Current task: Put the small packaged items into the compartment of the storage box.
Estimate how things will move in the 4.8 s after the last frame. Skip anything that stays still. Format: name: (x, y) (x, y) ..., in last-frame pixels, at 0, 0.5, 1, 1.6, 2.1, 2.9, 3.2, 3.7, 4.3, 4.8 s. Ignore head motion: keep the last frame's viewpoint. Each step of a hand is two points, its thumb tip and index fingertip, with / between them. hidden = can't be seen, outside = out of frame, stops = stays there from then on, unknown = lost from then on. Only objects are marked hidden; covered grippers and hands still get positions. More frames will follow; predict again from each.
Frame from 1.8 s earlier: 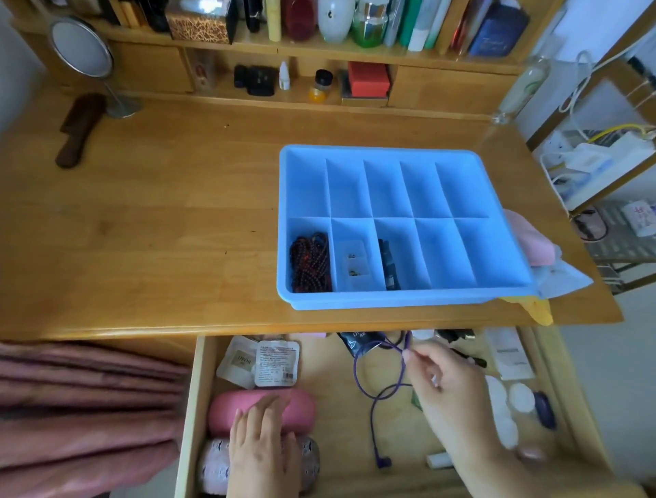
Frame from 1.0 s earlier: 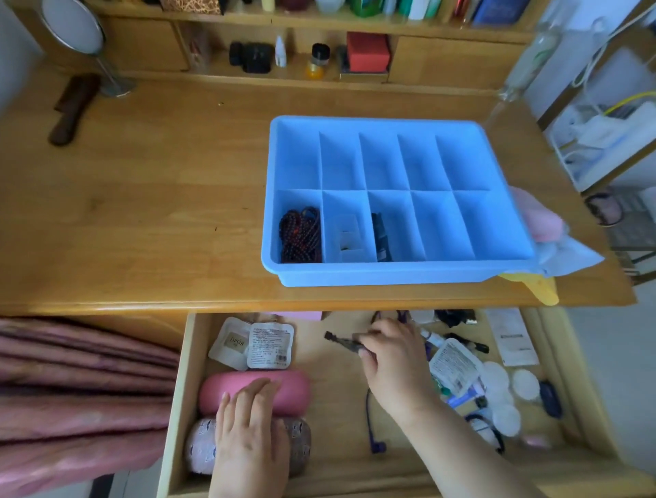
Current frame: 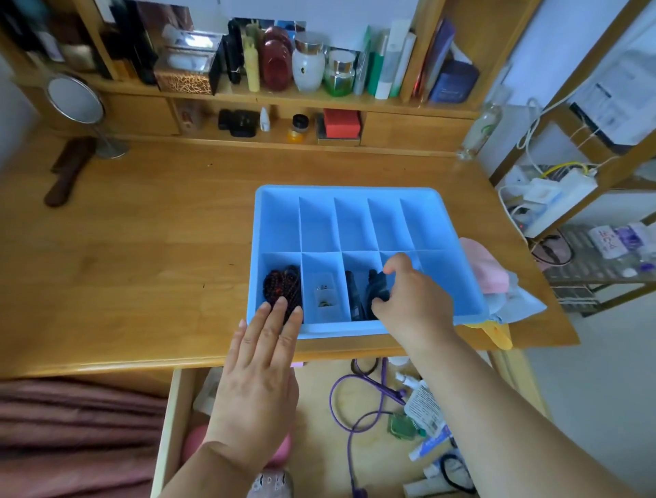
wooden drawer: (348, 431) (348, 431) (348, 431) (347, 442) (342, 444) (339, 428) stops
pale pink glasses case with deer logo: hidden hidden hidden hidden (394, 373) (374, 360) (373, 351) (368, 421) (345, 444) (345, 444)
left hand: (283, 364)/(292, 307) (317, 424)/(338, 368) outside/(326, 453) outside outside outside/(294, 472) outside/(296, 470) outside/(288, 480) outside/(287, 483) outside/(289, 484)
right hand: (384, 291)/(389, 264) (441, 409)/(438, 415) (434, 379)/(429, 363) outside/(443, 497) outside (405, 378)/(388, 336) (394, 361)/(382, 333) (363, 463)/(381, 413) (435, 477)/(430, 431) (407, 429)/(421, 395)

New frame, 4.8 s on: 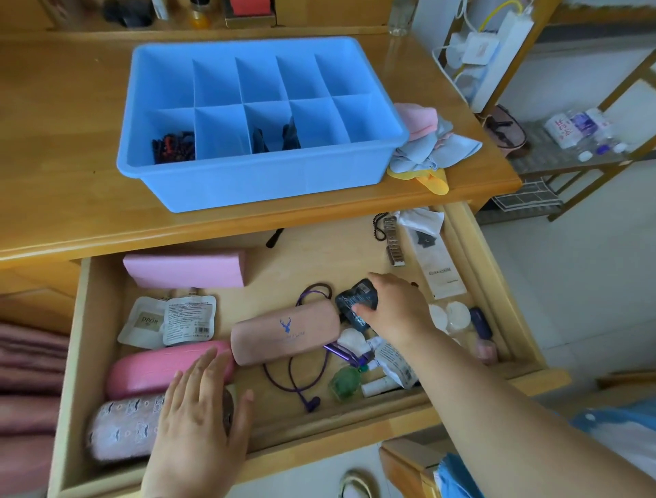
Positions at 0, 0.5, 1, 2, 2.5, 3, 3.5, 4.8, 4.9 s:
dark sachet: (356, 302) (365, 301) (342, 232) (276, 58) (258, 94) (286, 116) (265, 135) (274, 130) (274, 130)
white spouted pouch: (396, 362) (396, 362) hidden hidden hidden hidden hidden (387, 352) (394, 341)
left hand: (245, 395)/(227, 364) (249, 394)/(232, 361) (324, 222)/(332, 183) (260, 66)/(267, 46) (235, 112)/(270, 111) (234, 129)/(256, 126) (236, 131)/(259, 118) (290, 394)/(298, 369) (286, 398)/(294, 369)
right hand: (354, 301)/(368, 271) (373, 290)/(373, 286) (360, 243)/(359, 221) (293, 29)/(293, 30) (262, 94)/(260, 96) (290, 78)/(285, 93) (270, 98)/(263, 97) (386, 371)/(398, 326) (394, 351)/(398, 329)

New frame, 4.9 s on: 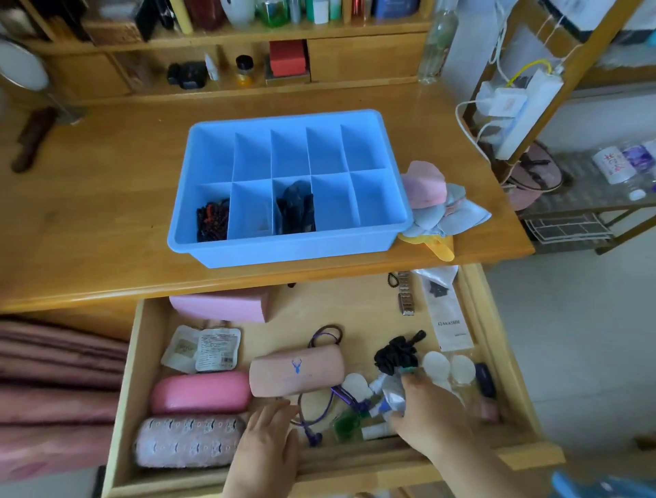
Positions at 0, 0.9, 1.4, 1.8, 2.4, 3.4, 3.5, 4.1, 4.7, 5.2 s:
white spouted pouch: (395, 390) (357, 311) (343, 276) (374, 204) (349, 203) (344, 213) stops
white spouted pouch: (217, 349) (216, 344) (238, 311) (310, 189) hidden (321, 219) stops
white spouted pouch: (181, 349) (181, 349) (181, 349) (181, 349) (181, 349) (198, 345) (204, 343) (245, 356) (331, 186) (335, 204)
left hand: (289, 436)/(299, 410) (223, 348)/(195, 320) (237, 315)/(241, 285) (314, 176)/(300, 166) (324, 199)/(326, 205) (186, 360)/(174, 332) (198, 349)/(181, 323) (235, 376)/(239, 348) (333, 158)/(335, 146) (335, 192)/(337, 186)
right hand: (391, 404)/(398, 381) (350, 315)/(359, 300) (338, 292)/(335, 270) (371, 197)/(374, 201) (336, 207)/(348, 194) (297, 413)/(300, 413) (292, 405)/(293, 404) (239, 356)/(235, 310) (329, 200)/(336, 205) (324, 209)/(326, 220)

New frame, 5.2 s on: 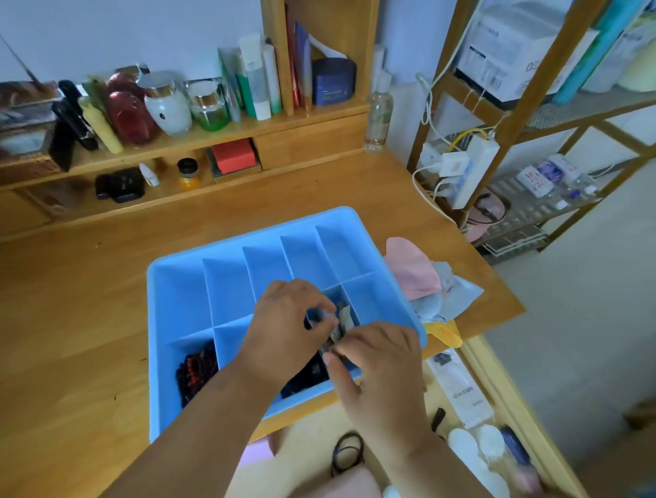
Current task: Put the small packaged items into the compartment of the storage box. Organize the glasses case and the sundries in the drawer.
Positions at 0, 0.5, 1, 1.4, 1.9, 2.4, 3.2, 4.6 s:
pale pink glasses case with deer logo: (343, 487) (343, 487) (343, 487) (343, 487) outside (319, 491) outside outside
white spouted pouch: (336, 327) (334, 324) (322, 319) stops
left hand: (334, 315)/(335, 307) (338, 324)/(339, 297) (320, 346)/(325, 314) outside outside outside outside outside
right hand: (332, 348)/(336, 357) (340, 346)/(344, 323) (376, 351)/(368, 340) outside outside outside/(323, 467) outside outside

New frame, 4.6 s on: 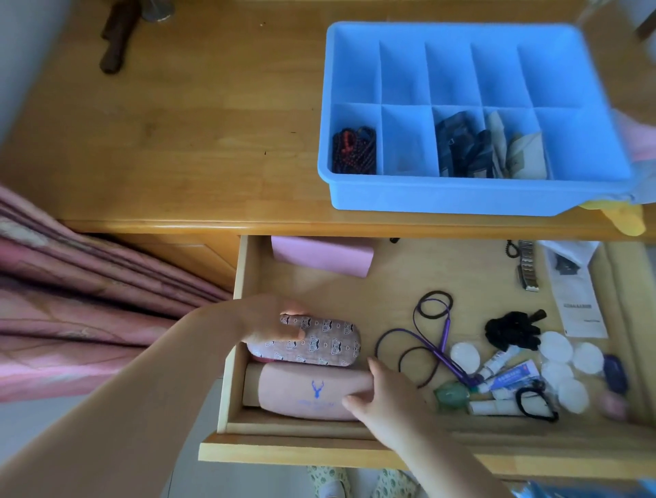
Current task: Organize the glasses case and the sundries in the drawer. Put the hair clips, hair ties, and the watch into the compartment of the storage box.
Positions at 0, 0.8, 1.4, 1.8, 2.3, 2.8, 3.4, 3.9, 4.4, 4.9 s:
pale pink glasses case with deer logo: (315, 391) (300, 397) stops
lilac angular glasses case: (323, 255) (323, 255) (304, 285) (303, 297) stops
long black hair clip: (394, 240) (394, 240) (394, 240) (394, 240) (394, 240) (414, 247) (417, 311) (436, 289) (468, 254) (506, 213)
left hand: (304, 334)/(308, 306) (316, 314)/(321, 288) (277, 342)/(279, 314) (313, 330)/(303, 293) (370, 377)/(349, 347) (356, 378)/(339, 337) (355, 378)/(337, 339) (362, 361)/(358, 354) unknown
right hand: (345, 387)/(367, 343) (364, 349)/(365, 327) (360, 289)/(336, 269) (363, 312)/(343, 278) (454, 316)/(441, 299) (407, 278)/(397, 246) (435, 301)/(412, 286) (440, 300)/(436, 277) unknown

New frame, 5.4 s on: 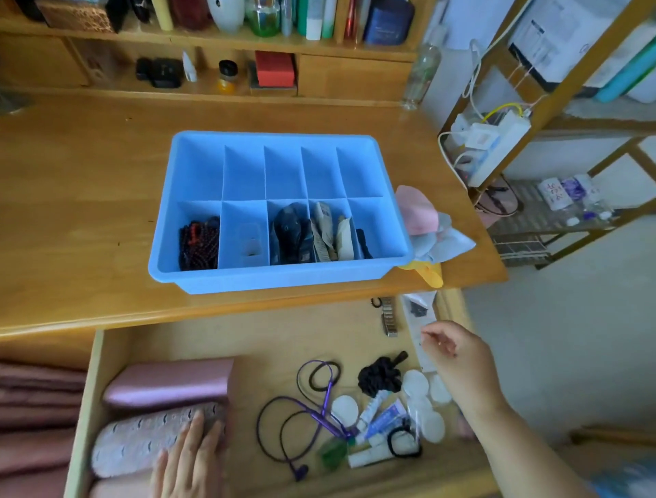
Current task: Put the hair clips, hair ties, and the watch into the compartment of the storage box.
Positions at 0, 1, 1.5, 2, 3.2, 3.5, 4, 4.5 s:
black scrunchie: (379, 377) (373, 291) (369, 243) stops
black hair clip: (400, 358) (400, 358) (391, 373) (373, 317) hidden hidden hidden hidden
thick black hair tie: (404, 442) (404, 442) (404, 442) (404, 442) (398, 435) (422, 338) (373, 218) (373, 218)

